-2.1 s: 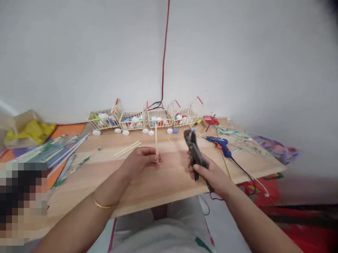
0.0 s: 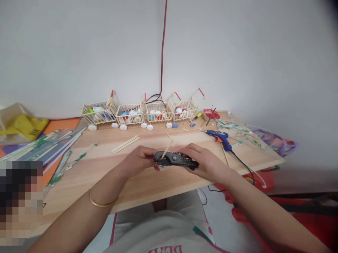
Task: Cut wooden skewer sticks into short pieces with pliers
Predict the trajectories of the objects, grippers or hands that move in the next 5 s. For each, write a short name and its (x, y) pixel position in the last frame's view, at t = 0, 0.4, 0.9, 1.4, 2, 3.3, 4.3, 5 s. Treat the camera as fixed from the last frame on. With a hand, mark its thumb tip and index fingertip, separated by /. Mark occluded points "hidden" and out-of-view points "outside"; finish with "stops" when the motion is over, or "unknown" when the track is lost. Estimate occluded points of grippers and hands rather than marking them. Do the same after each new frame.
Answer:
black cutting pliers: (175, 160) (173, 156) (171, 152) (170, 151) (171, 156) (187, 143) stops
bunch of short wooden sticks: (158, 164) (157, 160) (156, 156) (156, 156) (156, 157) (145, 140) (140, 158) (113, 137)
medium-length wooden stick: (168, 148) (167, 141) (166, 136) (166, 135) (166, 133) (96, 152) (96, 152) (133, 133)
left hand: (162, 165)/(165, 166) (161, 160)/(163, 160) (160, 157)/(160, 157) (161, 156)/(160, 155) (161, 158)/(159, 157) (150, 139)/(147, 139) (142, 162)/(143, 158) (118, 136)/(115, 137)
right hand: (188, 165)/(176, 154) (183, 163)/(177, 153) (176, 161)/(175, 151) (175, 159)/(176, 151) (174, 165)/(178, 165) (185, 152)/(193, 141) (117, 167)/(114, 161) (132, 142)/(133, 145)

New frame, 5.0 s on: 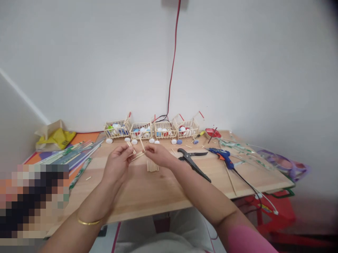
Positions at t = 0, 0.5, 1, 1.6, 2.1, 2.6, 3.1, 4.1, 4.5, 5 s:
bunch of short wooden sticks: (131, 148) (157, 147) (151, 147) (163, 157) (159, 154) (157, 153) (157, 152) (166, 159) stops
medium-length wooden stick: (143, 146) (156, 156) (161, 145) (162, 155) (157, 150) (155, 151) (155, 149) (165, 154) stops
left hand: (136, 147)/(132, 148) (160, 147)/(159, 148) (155, 146)/(152, 146) (166, 157)/(163, 157) (163, 154)/(160, 153) (161, 153)/(160, 151) (161, 152)/(158, 151) (169, 166)/(168, 149) (167, 166)/(167, 150) (165, 166)/(168, 153)
right hand: (143, 153)/(144, 156) (159, 149)/(159, 149) (166, 146)/(164, 145) (163, 145)/(165, 150) (161, 157)/(160, 143) (160, 159)/(158, 150) (159, 161)/(158, 149) (165, 153)/(166, 156) (164, 156)/(165, 157) (164, 158)/(165, 159)

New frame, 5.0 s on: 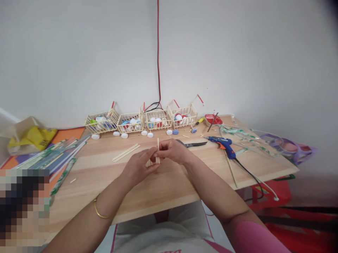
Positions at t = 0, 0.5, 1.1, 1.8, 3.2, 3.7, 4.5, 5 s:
black cutting pliers: (190, 146) (190, 146) (190, 146) (190, 146) (190, 146) (190, 146) (190, 146) (188, 156)
bunch of short wooden sticks: (157, 157) (158, 157) (156, 155) (150, 152) stops
medium-length wooden stick: (158, 149) (159, 149) (157, 147) (151, 146) (149, 146) (151, 145) (154, 145) (154, 147)
left hand: (157, 163)/(160, 149) (159, 164)/(159, 148) (158, 156)/(160, 154) (156, 154)/(158, 153) (154, 152)/(157, 150) (155, 153)/(159, 151) (155, 153)/(158, 154) (154, 153)/(157, 157)
right hand: (154, 156)/(156, 156) (155, 155)/(157, 155) (151, 150)/(158, 153) (150, 165)/(151, 154) (151, 163)/(147, 146) (151, 162)/(149, 153) (155, 155)/(157, 143) (194, 166)/(193, 148)

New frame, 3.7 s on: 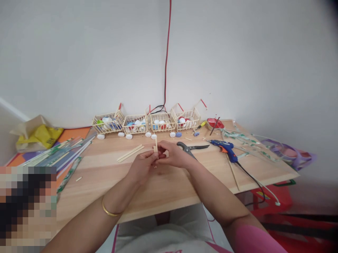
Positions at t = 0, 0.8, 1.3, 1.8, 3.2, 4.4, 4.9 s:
black cutting pliers: (189, 150) (189, 150) (192, 158) (180, 164) (173, 165) (176, 165) (177, 170)
bunch of short wooden sticks: (156, 152) (156, 152) (156, 153) (154, 152) (156, 157) (160, 163) (161, 166)
medium-length wooden stick: (157, 146) (159, 146) (160, 148) (157, 147) (162, 153) hidden hidden
left hand: (161, 153)/(164, 152) (160, 154)/(163, 155) (159, 154)/(162, 157) (156, 154)/(161, 155) (156, 159)/(161, 158) (162, 162)/(160, 172) (163, 164)/(162, 172)
right hand: (157, 162)/(155, 153) (161, 155)/(162, 144) (197, 168)/(196, 151) (187, 177)/(182, 159) (176, 176)/(173, 164) (177, 175)/(185, 177) (178, 179)/(185, 184)

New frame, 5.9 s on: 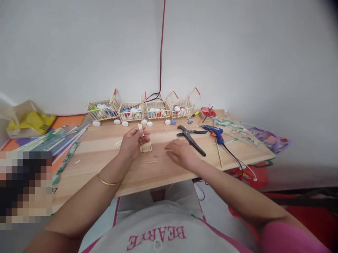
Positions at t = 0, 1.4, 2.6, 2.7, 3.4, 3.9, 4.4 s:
bunch of short wooden sticks: (141, 130) (145, 133) (131, 125) (131, 124) (142, 130) (146, 133) (143, 133)
small wooden offcut: (152, 162) hidden (138, 159) (135, 168) (191, 118) hidden hidden
small wooden offcut: (167, 132) (164, 126) hidden hidden hidden hidden hidden
left hand: (144, 131)/(145, 129) (147, 133)/(148, 132) (135, 124)/(132, 128) (135, 124)/(131, 127) (145, 129)/(144, 131) (148, 133)/(150, 133) (147, 131)/(149, 129)
right hand: (168, 153)/(166, 150) (164, 128)/(162, 126) (141, 159)/(141, 158) (136, 168)/(135, 168) (194, 121)/(192, 122) (145, 142)/(140, 127) (146, 144)/(144, 123)

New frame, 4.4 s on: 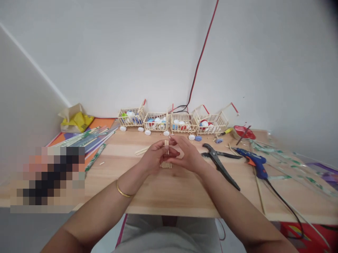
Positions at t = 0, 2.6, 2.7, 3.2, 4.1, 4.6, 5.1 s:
bunch of short wooden sticks: (167, 147) hidden hidden hidden (146, 173) (146, 177) (96, 166)
pair of long wooden sticks: hidden (124, 139) (124, 139) (122, 138) (158, 159) (170, 163) (192, 151)
clear and green plastic wrapper: hidden (114, 152) (114, 152) (108, 155) (156, 175) (156, 177) (104, 171)
left hand: (171, 146)/(173, 144) (129, 132)/(125, 130) (129, 135)/(126, 134) (122, 142)/(116, 145) (155, 171)/(157, 175) (155, 176)/(155, 181) unknown
right hand: (168, 160)/(169, 137) (180, 146)/(177, 140) (180, 145)/(177, 140) (180, 146)/(177, 142) (155, 164)/(159, 171) (173, 153)/(166, 155) (208, 129)/(202, 135)

